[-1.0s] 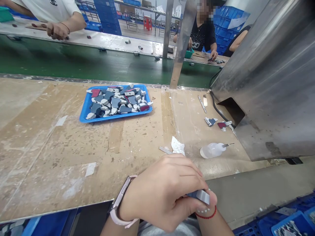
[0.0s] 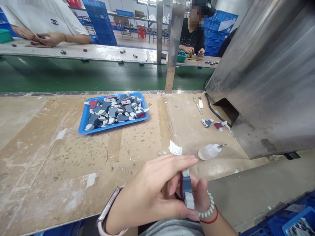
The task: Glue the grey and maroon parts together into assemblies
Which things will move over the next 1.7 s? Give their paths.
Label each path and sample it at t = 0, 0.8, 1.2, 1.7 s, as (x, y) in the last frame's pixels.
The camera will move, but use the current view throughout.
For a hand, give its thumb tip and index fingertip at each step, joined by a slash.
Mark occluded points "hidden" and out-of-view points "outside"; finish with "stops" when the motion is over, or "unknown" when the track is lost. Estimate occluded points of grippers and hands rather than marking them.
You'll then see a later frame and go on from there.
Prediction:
grey and maroon assembly with white tips: (187, 189) (197, 182) (203, 181) (197, 169)
left hand: (203, 224)/(198, 164) (181, 170)/(187, 166) (177, 176)/(196, 170) (182, 169)/(188, 157)
right hand: (202, 184)/(164, 196) (188, 183)/(191, 169) (190, 180)/(194, 169) (189, 169)/(186, 161)

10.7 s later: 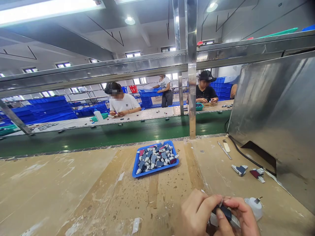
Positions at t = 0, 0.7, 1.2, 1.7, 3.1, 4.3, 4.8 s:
grey and maroon assembly with white tips: (225, 213) (225, 212) (224, 209) (224, 209) (218, 210) (215, 213) (220, 217)
left hand: (213, 212)/(222, 199) (214, 212)/(222, 199) (215, 208)/(219, 198) (214, 206)/(219, 197) (206, 201)/(212, 197) (202, 201)/(207, 198) (207, 202)/(213, 200)

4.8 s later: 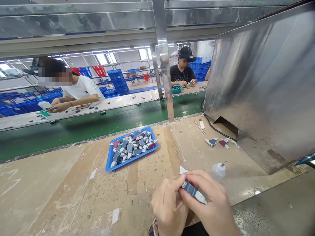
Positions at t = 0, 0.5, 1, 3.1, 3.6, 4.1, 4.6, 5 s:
grey and maroon assembly with white tips: (212, 142) (212, 142) (212, 142) (212, 142) (208, 140) (186, 193) (175, 215) (173, 223)
left hand: (180, 181)/(186, 178) (186, 185)/(190, 180) (189, 219)/(187, 190) unknown
right hand: (184, 186)/(183, 182) (187, 186)/(187, 185) (183, 204)/(187, 191) (241, 182)/(233, 183) (224, 174)/(221, 176) unknown

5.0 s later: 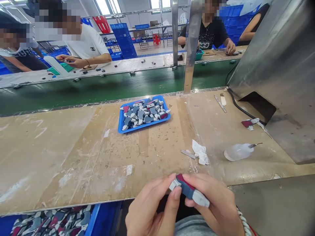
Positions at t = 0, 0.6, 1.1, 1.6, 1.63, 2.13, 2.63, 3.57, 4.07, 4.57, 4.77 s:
grey and maroon assembly with white tips: (188, 189) (195, 193) (184, 176) (177, 169) (177, 169) (180, 164) (183, 167) (183, 166) (185, 168) (188, 170) (188, 169)
translucent glue bottle with needle tip: (238, 152) (238, 152) (238, 152) (246, 154) (249, 155) (224, 161) (232, 166) (225, 167) (245, 167) (251, 172) (242, 174)
left hand: (174, 186)/(177, 181) (177, 185)/(182, 182) (179, 170)/(183, 168) (179, 172)/(180, 160) (178, 171)/(177, 159) (176, 172)/(179, 168) (174, 178)/(183, 175) (175, 176)/(183, 175) unknown
right hand: (189, 205)/(185, 183) (195, 196)/(188, 182) (246, 162)/(259, 156) (227, 158)/(240, 150) (230, 159)/(246, 153) (220, 175)/(226, 161) (221, 168)/(221, 164) (212, 173)/(210, 164) (231, 172)/(224, 163) (227, 172)/(226, 164) (223, 173)/(225, 168)

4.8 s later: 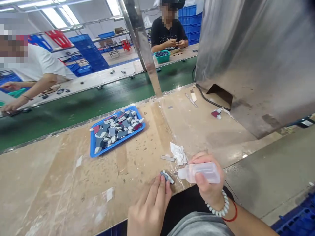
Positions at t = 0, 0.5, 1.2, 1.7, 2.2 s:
translucent glue bottle with needle tip: (201, 173) (191, 174) (188, 171) (204, 161) (209, 140)
left hand: (167, 185)/(167, 180) (161, 182)/(164, 185) (157, 180)/(163, 184) (157, 182)/(163, 185) (158, 188)/(160, 178)
right hand: (193, 173)/(196, 167) (179, 182)/(184, 168) (177, 182)/(179, 168) (193, 167)/(206, 155) (202, 145)/(212, 133)

